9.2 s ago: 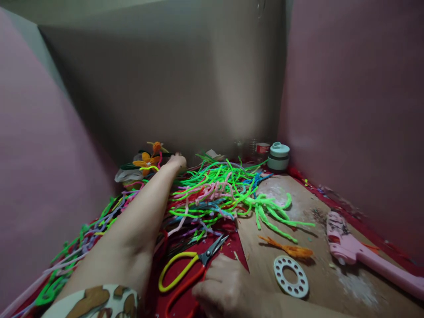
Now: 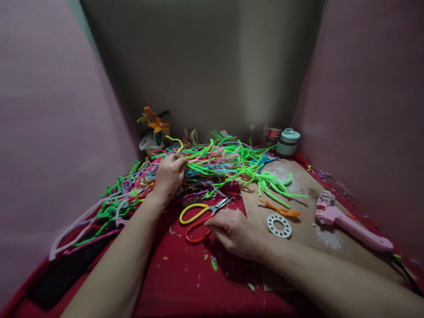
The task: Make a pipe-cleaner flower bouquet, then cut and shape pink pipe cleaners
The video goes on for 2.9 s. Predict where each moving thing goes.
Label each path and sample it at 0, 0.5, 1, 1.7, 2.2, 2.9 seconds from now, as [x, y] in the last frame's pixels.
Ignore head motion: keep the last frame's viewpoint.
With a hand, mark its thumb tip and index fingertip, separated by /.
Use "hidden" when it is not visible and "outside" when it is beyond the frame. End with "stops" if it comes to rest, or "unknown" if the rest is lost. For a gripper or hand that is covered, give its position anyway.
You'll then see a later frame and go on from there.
bunch of light blue pipe cleaners: hidden hidden hidden hidden [190, 178] [226, 111]
left hand: [187, 164]/[189, 164] [186, 166]/[187, 167] [186, 176]/[189, 177] [176, 178]/[186, 167] [182, 183]/[186, 168] [178, 182]/[185, 166]
right hand: [213, 229]/[207, 233] [213, 229]/[206, 233] [214, 224]/[206, 227] [191, 175]/[188, 172] [199, 174]/[196, 178] [226, 131]/[227, 127]

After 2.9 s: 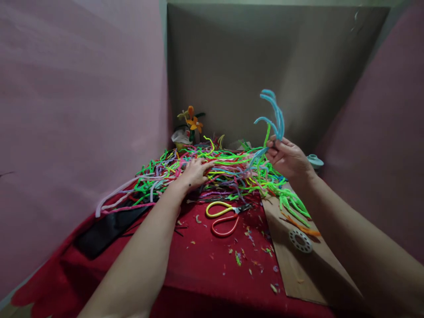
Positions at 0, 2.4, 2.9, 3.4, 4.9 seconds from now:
bunch of light blue pipe cleaners: [278, 126] [234, 145] [311, 144] [223, 183] [240, 172]
right hand: [273, 143]/[274, 140] [233, 144]/[233, 147] [280, 161]/[282, 161] [233, 181]/[231, 186] [262, 174]/[262, 182]

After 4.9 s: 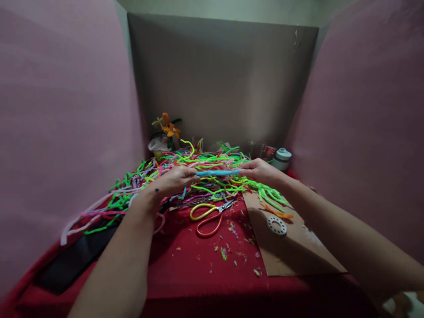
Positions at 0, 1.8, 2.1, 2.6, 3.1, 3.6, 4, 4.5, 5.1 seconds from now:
bunch of light blue pipe cleaners: [217, 173] [209, 211] stops
single light blue pipe cleaner: hidden hidden hidden hidden [218, 171] [254, 128] [235, 163] [205, 177] [210, 182]
left hand: [200, 179]/[195, 186] [184, 182]/[194, 180] [186, 182]/[195, 178] [204, 186]/[197, 181] [214, 190]/[216, 177] [209, 191]/[212, 177] [230, 187]/[228, 158] [191, 158]/[192, 162] [201, 169]/[198, 170]
right hand: [237, 173]/[239, 180] [216, 167]/[210, 165] [217, 167]/[213, 164] [224, 167]/[221, 167] [227, 172]/[225, 176] [280, 127]/[284, 129] [251, 159]/[254, 165] [230, 204]/[231, 211] [232, 214]/[228, 215]

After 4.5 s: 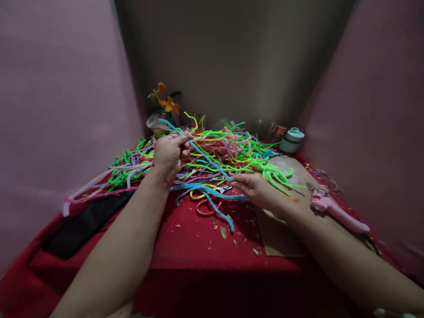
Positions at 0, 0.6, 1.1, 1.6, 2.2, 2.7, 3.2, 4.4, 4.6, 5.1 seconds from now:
scissors with yellow and red handles: [213, 195] [213, 195] [213, 195] [213, 195] [213, 195] [213, 195] [213, 195] [193, 204] [211, 207] [217, 199]
single light blue pipe cleaner: [204, 155] [210, 161] [256, 192] [255, 197] [255, 198] [261, 228] [256, 226] [259, 213] [266, 215] [268, 218]
left hand: [189, 134]/[189, 138] [200, 145]/[197, 148] [240, 171]/[239, 170] [239, 174]/[238, 178] [239, 176]/[236, 181] [214, 185]/[211, 189] [209, 192]/[212, 188] [182, 224]/[173, 225] [193, 221]/[187, 225] [192, 209]/[193, 213]
right hand: [231, 185]/[232, 192] [233, 195]/[228, 196] [239, 174]/[236, 179] [240, 173]/[239, 180] [239, 175]/[241, 181] [232, 195]/[232, 200] [228, 196]/[233, 202] [240, 178]/[243, 181] [239, 179]/[240, 183] [238, 179]/[238, 183]

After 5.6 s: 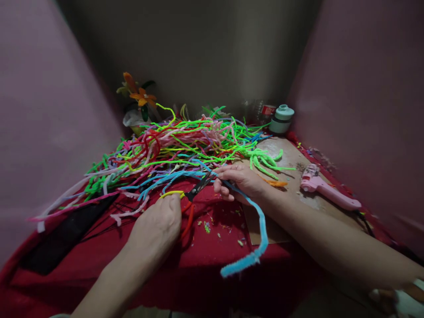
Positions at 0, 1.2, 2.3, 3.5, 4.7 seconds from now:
scissors with yellow and red handles: [188, 199] [192, 200] [196, 200] [178, 170] [182, 190]
single light blue pipe cleaner: [260, 212] [244, 209] [237, 211] [232, 235] [227, 213]
left hand: [173, 211]/[176, 213] [176, 213]/[181, 213] [182, 214]/[187, 214] [210, 182]/[196, 178] [175, 207]/[174, 193]
right hand: [218, 177]/[212, 176] [216, 181]/[217, 181] [215, 182]/[220, 187] [208, 193]/[212, 199] [216, 176]/[217, 179]

